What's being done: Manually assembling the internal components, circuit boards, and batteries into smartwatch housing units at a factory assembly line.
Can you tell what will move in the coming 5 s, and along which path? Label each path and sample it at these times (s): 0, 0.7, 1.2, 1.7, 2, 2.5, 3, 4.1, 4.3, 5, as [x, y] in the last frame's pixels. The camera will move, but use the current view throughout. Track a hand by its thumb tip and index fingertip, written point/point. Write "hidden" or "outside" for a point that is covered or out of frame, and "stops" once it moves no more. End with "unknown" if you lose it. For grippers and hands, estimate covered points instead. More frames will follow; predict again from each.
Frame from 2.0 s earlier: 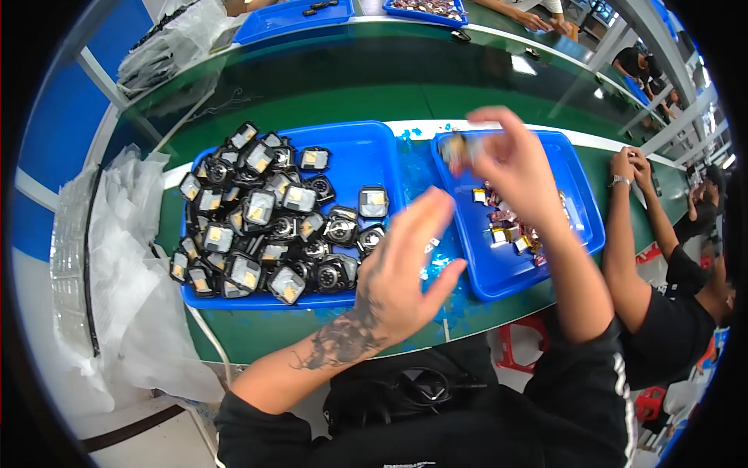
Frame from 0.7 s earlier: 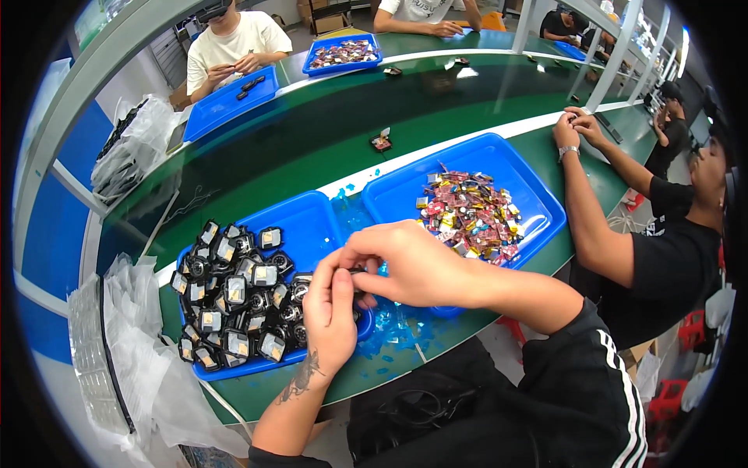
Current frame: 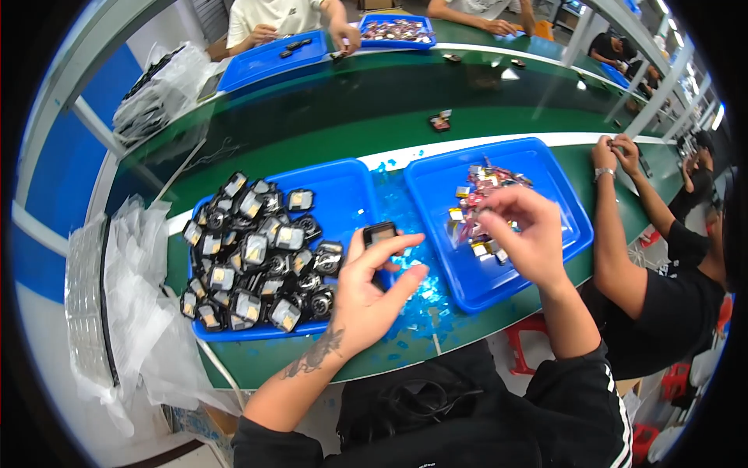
black smartwatch housing: [380, 238] [395, 254] [388, 251] [393, 253] [398, 273] [374, 247] [406, 239] [420, 248] [403, 232] [417, 258]
red circuit board with battery: [477, 222] [443, 277] [436, 265] [438, 271] [440, 278] [417, 250] [419, 271] [424, 280] [416, 271] [446, 287]
left hand: [415, 273]/[415, 240] [429, 286]/[429, 273] [421, 278]/[419, 265] [425, 282]/[424, 270] [425, 286]/[427, 273] [415, 266]/[410, 254] [407, 262]/[396, 213] [410, 272]/[416, 221] [402, 253]/[394, 205] [423, 288]/[430, 267]
right hand: [483, 216]/[482, 206] [449, 272]/[446, 274] [433, 247]/[430, 256] [442, 263]/[441, 266] [438, 257]/[435, 269] [433, 249]/[429, 238] [421, 253]/[415, 237] [421, 255]/[444, 245] [428, 280]/[433, 252] [455, 283]/[456, 270]

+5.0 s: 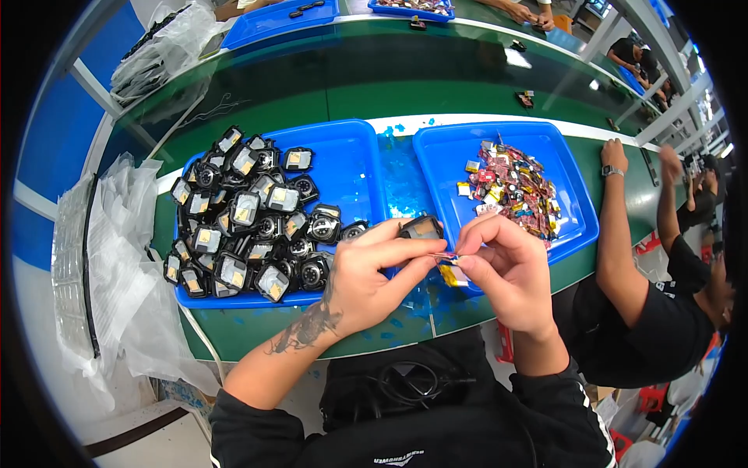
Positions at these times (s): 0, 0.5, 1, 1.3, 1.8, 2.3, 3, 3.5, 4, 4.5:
black smartwatch housing: [421, 230] [422, 220] [421, 226] [409, 98] [436, 90] stops
red circuit board with battery: [449, 264] [438, 232] [437, 223] [415, 90] [439, 86] stops
black smartwatch housing: [298, 159] [298, 159] [298, 159] [298, 159] [298, 159] [306, 165] [379, 206] [381, 201] [417, 238] [414, 232]
red circuit board with battery: hidden hidden hidden hidden hidden hidden [526, 215] [518, 226] [452, 259] [448, 251]
left hand: [425, 263]/[434, 241] [425, 252]/[437, 215] [421, 246]/[406, 177] [428, 248]/[441, 215] [453, 295]/[499, 304] [408, 267]/[385, 236] [361, 197]/[371, 179] [403, 230]/[408, 198] [441, 282]/[442, 266] [437, 268]/[436, 252]
right hand: [460, 261]/[463, 247] [437, 245]/[455, 222] [432, 237]/[443, 196] [417, 97]/[424, 80] [427, 73]/[435, 63] [314, 171]/[311, 151] [528, 218]/[530, 210] [531, 226]/[533, 220] [459, 261]/[463, 252] [457, 243]/[461, 238]

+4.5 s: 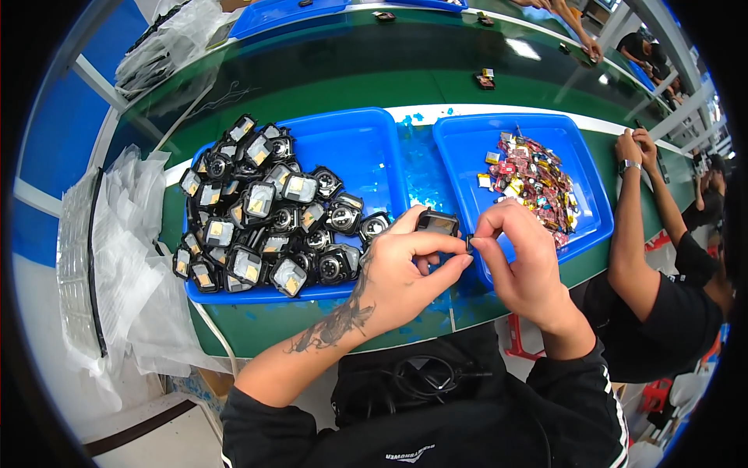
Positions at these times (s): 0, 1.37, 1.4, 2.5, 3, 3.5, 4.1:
black smartwatch housing: [438, 225] [417, 214] [418, 214] [424, 219] [431, 211] [460, 221] [461, 219]
red circuit board with battery: [470, 245] [455, 235] [455, 236] [460, 246] [473, 252] [466, 251] [463, 255]
left hand: [458, 262]/[457, 245] [451, 243]/[455, 236] [450, 239]/[456, 234] [448, 242]/[446, 234] [425, 217]/[436, 187] [443, 238]/[451, 197] [448, 241]/[459, 205]
right hand: [479, 237]/[484, 231] [469, 218]/[465, 205] [468, 219]/[461, 204] [469, 244]/[464, 232] [487, 246]/[484, 231] [467, 238]/[472, 229] [468, 235]/[469, 227]

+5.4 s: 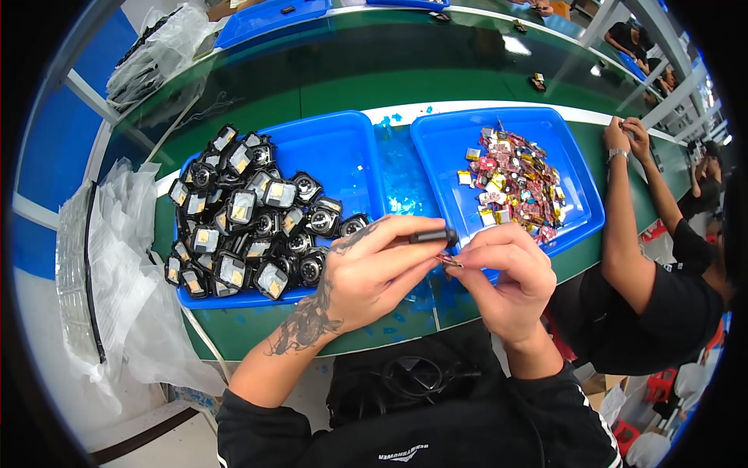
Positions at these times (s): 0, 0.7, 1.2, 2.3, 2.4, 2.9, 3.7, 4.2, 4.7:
black smartwatch housing: [432, 236] [430, 262] [432, 253] [426, 241] [429, 239] [437, 244] [446, 230] [438, 226] [451, 215]
red circuit board with battery: [449, 261] [451, 272] [445, 281] [443, 258] [445, 256] [452, 260] [452, 249] [444, 243] [451, 229]
left hand: [423, 261]/[437, 241] [429, 270]/[432, 260] [433, 273]/[441, 259] [429, 265]/[430, 254] [430, 263]/[430, 252] [433, 268]/[434, 258] [432, 258]/[442, 219] [428, 251]/[440, 222] [429, 242]/[436, 199]
right hand: [453, 266]/[461, 254] [469, 273]/[471, 259] [459, 287]/[457, 265] [461, 254]/[462, 248] [462, 257]/[464, 244] [458, 258]/[462, 249] [457, 246]/[470, 231] [449, 245]/[463, 231] [442, 225]/[445, 189]

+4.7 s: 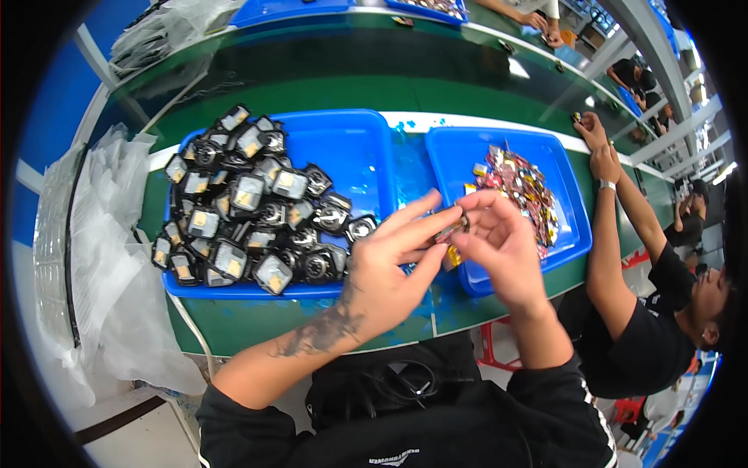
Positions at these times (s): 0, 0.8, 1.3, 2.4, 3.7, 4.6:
black smartwatch housing: [451, 227] [569, 81] stops
red circuit board with battery: [451, 241] [572, 85] stops
black smartwatch housing: hidden hidden [381, 199] [398, 228] [404, 238] [416, 266]
red circuit board with battery: hidden hidden hidden hidden [529, 216] [456, 261]
left hand: [440, 251]/[452, 211] [467, 304]/[510, 323] [330, 188]/[369, 174] [420, 237]/[413, 197] [411, 221]/[412, 209] [445, 274]/[448, 262]
right hand: [454, 237]/[459, 202] [359, 144]/[353, 133] [405, 206]/[403, 198] [554, 213]/[555, 212] [535, 223]/[539, 215] [462, 253]/[470, 247]

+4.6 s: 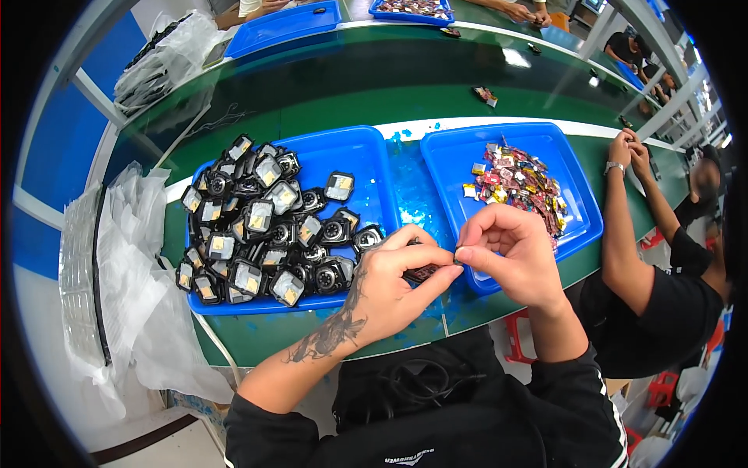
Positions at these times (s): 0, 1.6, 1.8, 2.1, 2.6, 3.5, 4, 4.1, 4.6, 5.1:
black smartwatch housing: [418, 268] [418, 245] [406, 219] [427, 222] [442, 228] [434, 224] [436, 241] [438, 252] [431, 259] [430, 261]
red circuit board with battery: [456, 260] [436, 243] [483, 219] [445, 249] [454, 254] [458, 250] [463, 265] [463, 271] [447, 266] [446, 266]
left hand: [447, 273]/[449, 261] [437, 238]/[448, 237] [407, 228]/[409, 190] [423, 250]/[413, 192] [439, 261]/[436, 207] [433, 252]/[418, 199] [443, 264]/[454, 243] [445, 279]/[452, 257] [441, 275]/[445, 264] [441, 278]/[444, 264]
right hand: [459, 251]/[467, 245] [446, 230]/[431, 214] [484, 219]/[487, 206] [447, 241]/[441, 221] [454, 246]/[454, 235] [475, 249]/[481, 215] [475, 252]/[476, 246] [477, 256]/[478, 253] [466, 270]/[469, 246] [453, 276]/[458, 246]

